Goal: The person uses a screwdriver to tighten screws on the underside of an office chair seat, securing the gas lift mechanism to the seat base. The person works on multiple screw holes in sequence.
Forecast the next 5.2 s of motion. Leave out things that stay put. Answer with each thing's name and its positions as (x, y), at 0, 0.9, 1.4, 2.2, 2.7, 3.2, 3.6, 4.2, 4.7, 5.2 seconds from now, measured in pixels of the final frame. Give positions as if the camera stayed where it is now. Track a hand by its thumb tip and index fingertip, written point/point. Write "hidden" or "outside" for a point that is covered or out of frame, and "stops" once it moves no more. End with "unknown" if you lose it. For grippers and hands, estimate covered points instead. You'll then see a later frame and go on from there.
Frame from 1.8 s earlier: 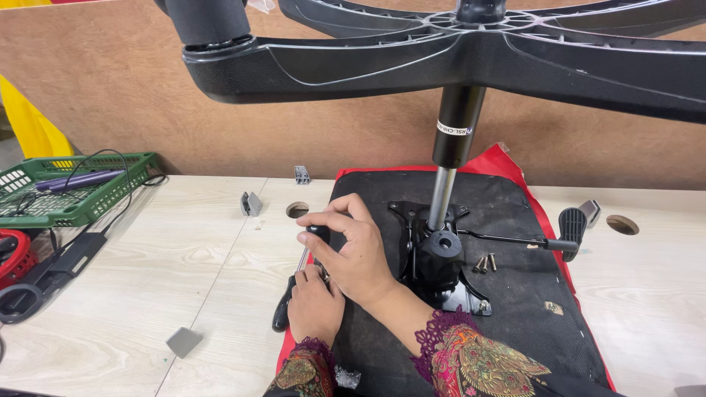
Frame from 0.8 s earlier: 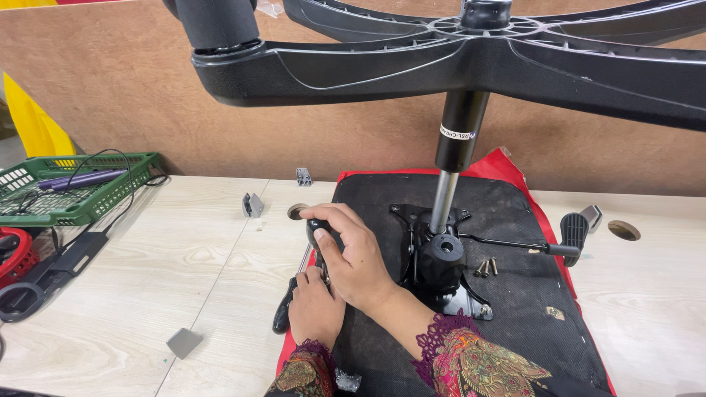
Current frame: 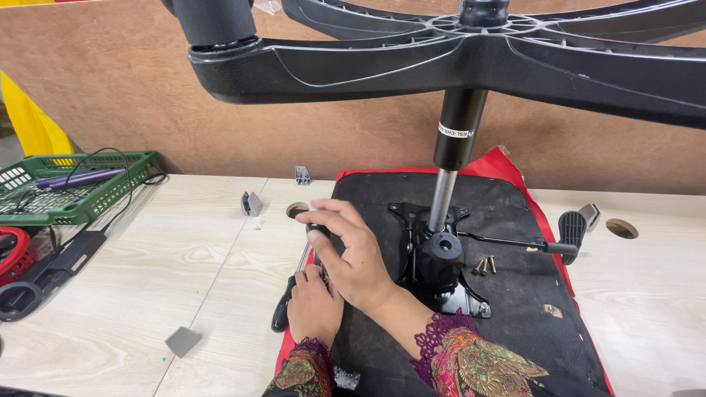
right hand: (313, 235)/(302, 219) (309, 238)/(308, 224) (307, 238)/(307, 221) (309, 237)/(303, 227) (302, 242)/(303, 226) (315, 233)/(302, 218) (320, 232)/(301, 217) (311, 240)/(297, 227) (308, 240)/(306, 223) (301, 250)/(303, 226)

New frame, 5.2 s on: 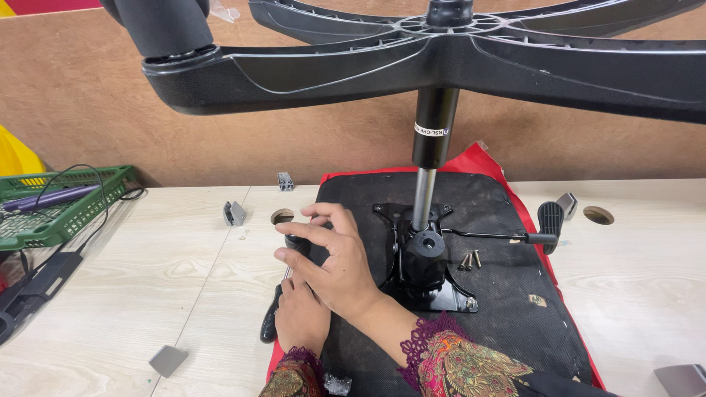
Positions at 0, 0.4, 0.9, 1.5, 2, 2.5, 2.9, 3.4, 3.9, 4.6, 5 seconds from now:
right hand: (280, 256)/(281, 232) (296, 249)/(283, 231) (284, 256)/(277, 241) (281, 253)/(281, 235) (299, 242)/(284, 226) (296, 242)/(280, 235) (293, 244)/(281, 227) (300, 240)/(285, 225) (285, 249)/(285, 232) (281, 248)/(281, 233) (301, 233)/(281, 223)

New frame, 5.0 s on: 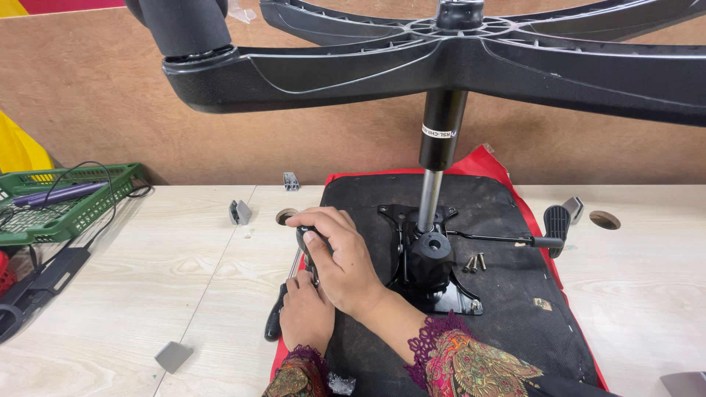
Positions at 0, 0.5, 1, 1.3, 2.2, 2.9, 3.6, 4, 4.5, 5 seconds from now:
right hand: (309, 233)/(289, 223) (299, 240)/(286, 231) (292, 249)/(290, 231) (307, 241)/(293, 223) (307, 238)/(290, 220) (312, 234)/(296, 217) (307, 231)/(295, 215) (310, 230)/(292, 216) (293, 238)/(285, 224) (295, 241)/(295, 221)

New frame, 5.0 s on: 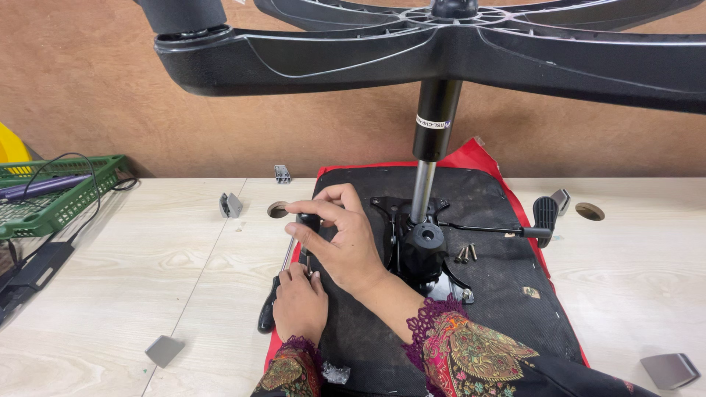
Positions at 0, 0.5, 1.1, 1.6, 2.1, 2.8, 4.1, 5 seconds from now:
right hand: (289, 230)/(289, 210) (303, 223)/(290, 206) (301, 220)/(287, 206) (311, 214)/(296, 200) (303, 220)/(288, 210) (308, 217)/(292, 204) (305, 221)/(291, 206) (299, 222)/(292, 206)

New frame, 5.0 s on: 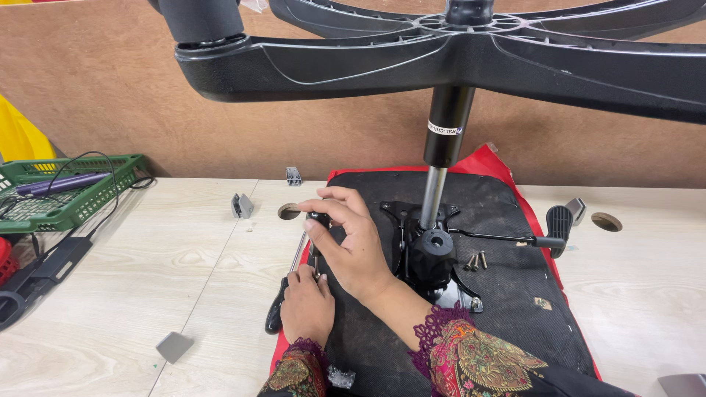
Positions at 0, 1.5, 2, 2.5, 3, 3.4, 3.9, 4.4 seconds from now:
right hand: (309, 226)/(301, 209) (298, 235)/(296, 220) (296, 236)/(296, 219) (309, 223)/(291, 214) (309, 227)/(297, 215) (297, 232)/(298, 211) (310, 223)/(298, 209) (312, 229)/(294, 213)

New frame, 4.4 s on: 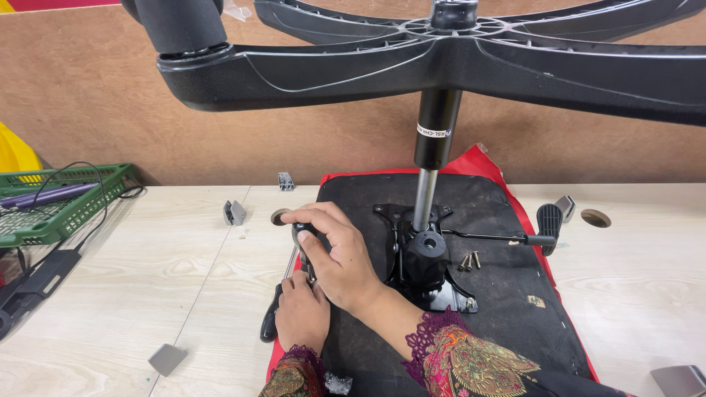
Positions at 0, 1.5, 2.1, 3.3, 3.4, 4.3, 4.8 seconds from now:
black-handled screwdriver: (304, 249) (305, 249) (304, 252) (542, 234) (556, 249) (487, 254) (478, 255)
right hand: (304, 236)/(285, 221) (302, 231)/(288, 217) (298, 235)/(283, 224) (606, 233)/(627, 216) (615, 251)/(638, 239) (499, 279)/(511, 266) (484, 285)/(501, 267)

